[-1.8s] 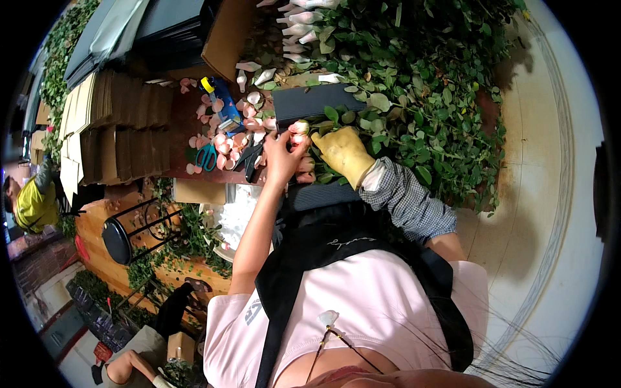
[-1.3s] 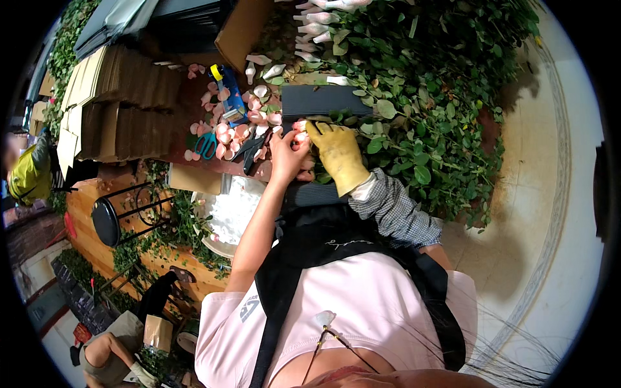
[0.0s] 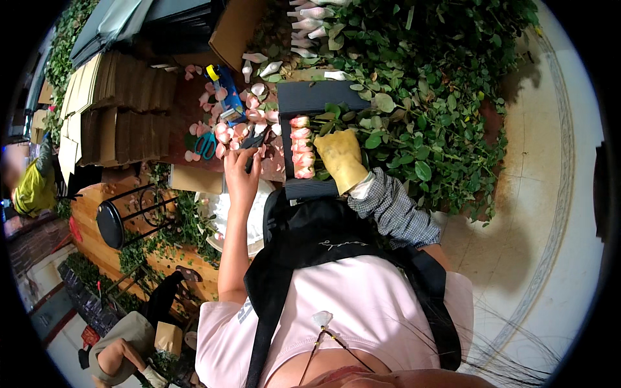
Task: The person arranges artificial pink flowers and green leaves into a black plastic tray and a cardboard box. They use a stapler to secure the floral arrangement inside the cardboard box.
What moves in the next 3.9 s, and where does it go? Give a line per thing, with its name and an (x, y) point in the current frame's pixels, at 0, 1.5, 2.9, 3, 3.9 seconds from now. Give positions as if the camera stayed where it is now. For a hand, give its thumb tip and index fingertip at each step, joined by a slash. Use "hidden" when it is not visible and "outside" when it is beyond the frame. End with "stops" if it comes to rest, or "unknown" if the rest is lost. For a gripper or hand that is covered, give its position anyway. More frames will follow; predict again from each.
black-wrapped rose bouquet: (318, 141) (318, 141) (336, 144) stops
small cardboard divider: hidden (303, 153) (305, 146) (308, 149) (306, 133)
left hand: (257, 156)/(254, 150) (298, 159)/(293, 157) (303, 165)/(305, 130) (305, 168)/(306, 132) (297, 175)/(309, 141)
right hand: (324, 148)/(327, 151) (320, 151)/(322, 147) (324, 179)/(322, 159) (320, 191)/(323, 186) (318, 98)/(319, 82)

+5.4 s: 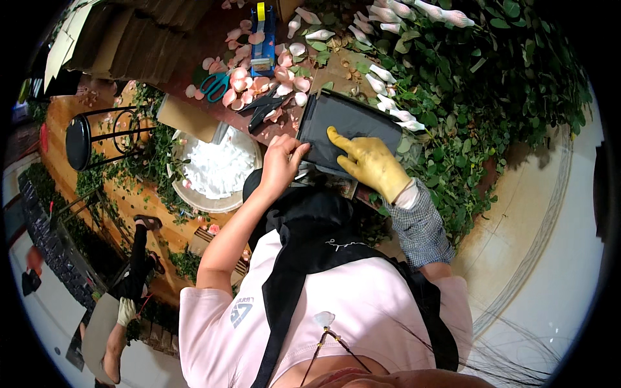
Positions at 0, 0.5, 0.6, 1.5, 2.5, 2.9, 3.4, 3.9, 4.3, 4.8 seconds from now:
black-wrapped rose bouquet: (349, 134) (347, 133) (347, 133) (352, 132) (346, 130) (343, 129) (346, 131) (349, 131) (360, 137) (366, 142)
black stapler: (264, 109) (266, 103) (268, 103) (265, 115) (270, 161) (284, 160) (270, 117) (294, 103) (286, 106) (387, 189)
left hand: (307, 148)/(299, 150) (264, 125)/(257, 107) (262, 125)/(255, 100) (243, 141)/(243, 101) (273, 180)/(269, 152) (262, 158)/(279, 140) (274, 142)/(280, 136) (296, 108)/(299, 118) (284, 122)/(286, 117) (351, 160)/(375, 133)
right hand: (342, 158)/(331, 130) (342, 158)/(330, 134) (341, 158)/(330, 134) (337, 156)/(330, 136) (345, 154)/(331, 130) (348, 153)/(337, 129) (346, 155)/(333, 133) (342, 154)/(330, 133) (345, 164)/(344, 139) (378, 204)/(391, 198)

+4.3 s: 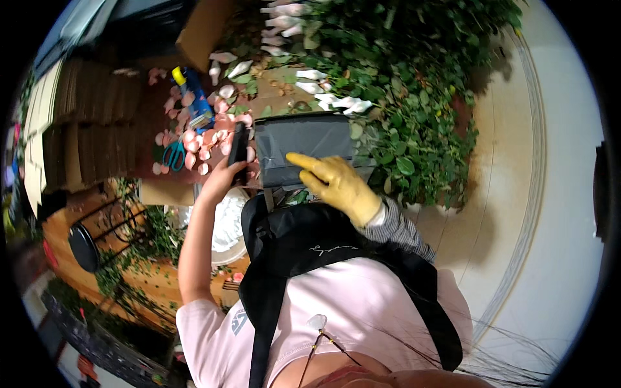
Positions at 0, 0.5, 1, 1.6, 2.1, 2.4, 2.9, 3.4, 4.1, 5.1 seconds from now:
black-wrapped rose bouquet: (305, 148) (316, 149) (308, 145) (298, 144) (298, 144) (298, 144) (298, 144) (305, 149) (286, 161) (313, 150)
black stapler: (239, 148) (360, 180) (358, 170) (390, 187) (226, 184) (225, 152) (220, 159) stops
left hand: (243, 162)/(245, 157) (313, 170)/(321, 136) (306, 164)/(313, 159) (254, 182)/(254, 170) (239, 193)/(217, 180) (233, 161)/(207, 149) (221, 205)/(211, 199) (220, 199)/(217, 195) (207, 194)/(207, 189) (323, 86)/(323, 87)
right hand: (305, 177)/(292, 156) (359, 196)/(370, 185) (357, 191)/(357, 187) (394, 201)/(377, 193) (245, 191)/(224, 161) (187, 100)/(189, 104) (201, 156)/(209, 159) (331, 164)/(357, 169) (202, 88)/(206, 85) (356, 175)/(344, 185)

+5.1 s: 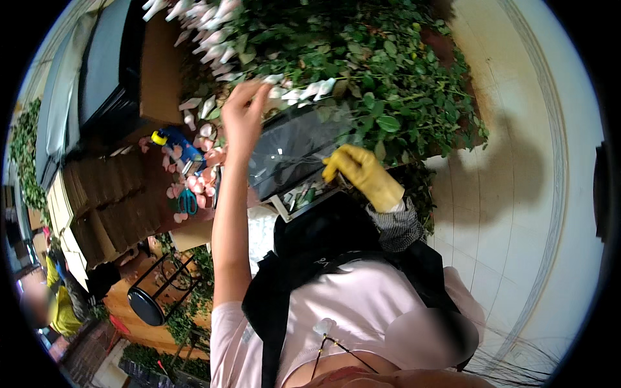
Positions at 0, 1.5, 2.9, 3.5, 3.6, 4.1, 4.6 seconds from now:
black-wrapped rose bouquet: (291, 148) (280, 150) (485, 190) (461, 190) (436, 161) (313, 149) (296, 271)
left hand: (267, 89)/(269, 90) (254, 200)/(246, 193) (392, 273)/(385, 156) (388, 236)/(399, 169) (386, 219)/(368, 138) (378, 231)/(302, 239) (341, 312)/(322, 293)
right hand: (332, 156)/(328, 170) (359, 159)/(349, 159) (501, 176)/(506, 157) (488, 125)/(490, 110) (462, 91)/(461, 76) (258, 73)/(249, 64) (251, 297)/(248, 294)

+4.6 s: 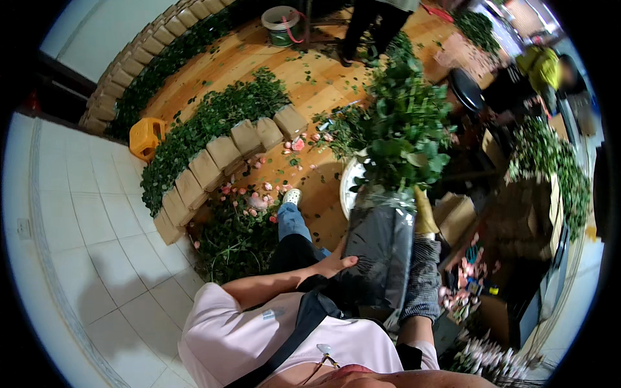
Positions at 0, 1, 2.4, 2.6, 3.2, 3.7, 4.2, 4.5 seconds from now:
black-wrapped rose bouquet: (381, 238) (209, 154) hidden hidden hidden hidden hidden hidden
large corrugated cardboard wrapper: hidden hidden (466, 231) (466, 231) (462, 222) (534, 247) (489, 283) (466, 277)
left hand: (358, 258)/(355, 235) (230, 171)/(227, 168) (413, 221)/(410, 219) (427, 222)/(423, 220) (436, 210)/(432, 205) (496, 184)/(487, 186) (458, 180)/(454, 181) (451, 167)/(457, 166)
right hand: (419, 196)/(416, 189) (342, 230)/(347, 229) (376, 385)/(360, 384) outside/(359, 387) outside (474, 300)/(484, 288) (455, 307)/(468, 299) (417, 310)/(425, 306)

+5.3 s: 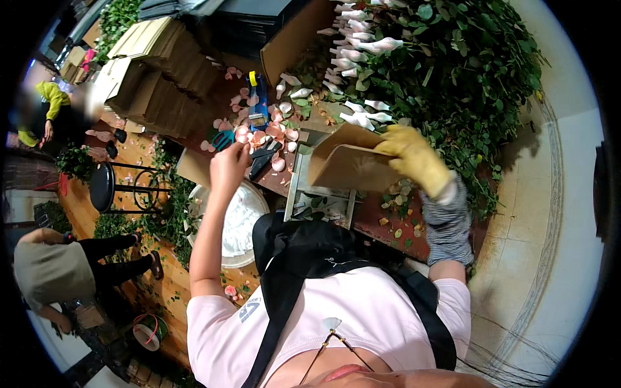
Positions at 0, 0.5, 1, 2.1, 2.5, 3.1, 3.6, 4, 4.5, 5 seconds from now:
large corrugated cardboard wrapper: (351, 161) (327, 158) (334, 179) (320, 175) (321, 173) (325, 179) (333, 176) (327, 180) (324, 168) (328, 170)
small cardboard divider: hidden hidden hidden (144, 90) (149, 92) (252, 168) (307, 171) (304, 166) stops
left hand: (248, 147)/(245, 151) (319, 188)/(328, 171) (315, 197)/(320, 173) (153, 100)/(140, 97) (156, 107)/(152, 98) (236, 160)/(238, 162) (302, 174)/(294, 177) (309, 178)/(308, 173) (302, 192)/(300, 174) (303, 188)/(301, 174)
right hand: (392, 166)/(378, 151) (340, 170)/(338, 152) (320, 157)/(317, 130) (340, 194)/(335, 160) (345, 199)/(339, 165) (339, 192)/(330, 166) (321, 176)/(318, 164) (319, 176)/(312, 162) (336, 197)/(339, 183) (448, 150)/(452, 150)

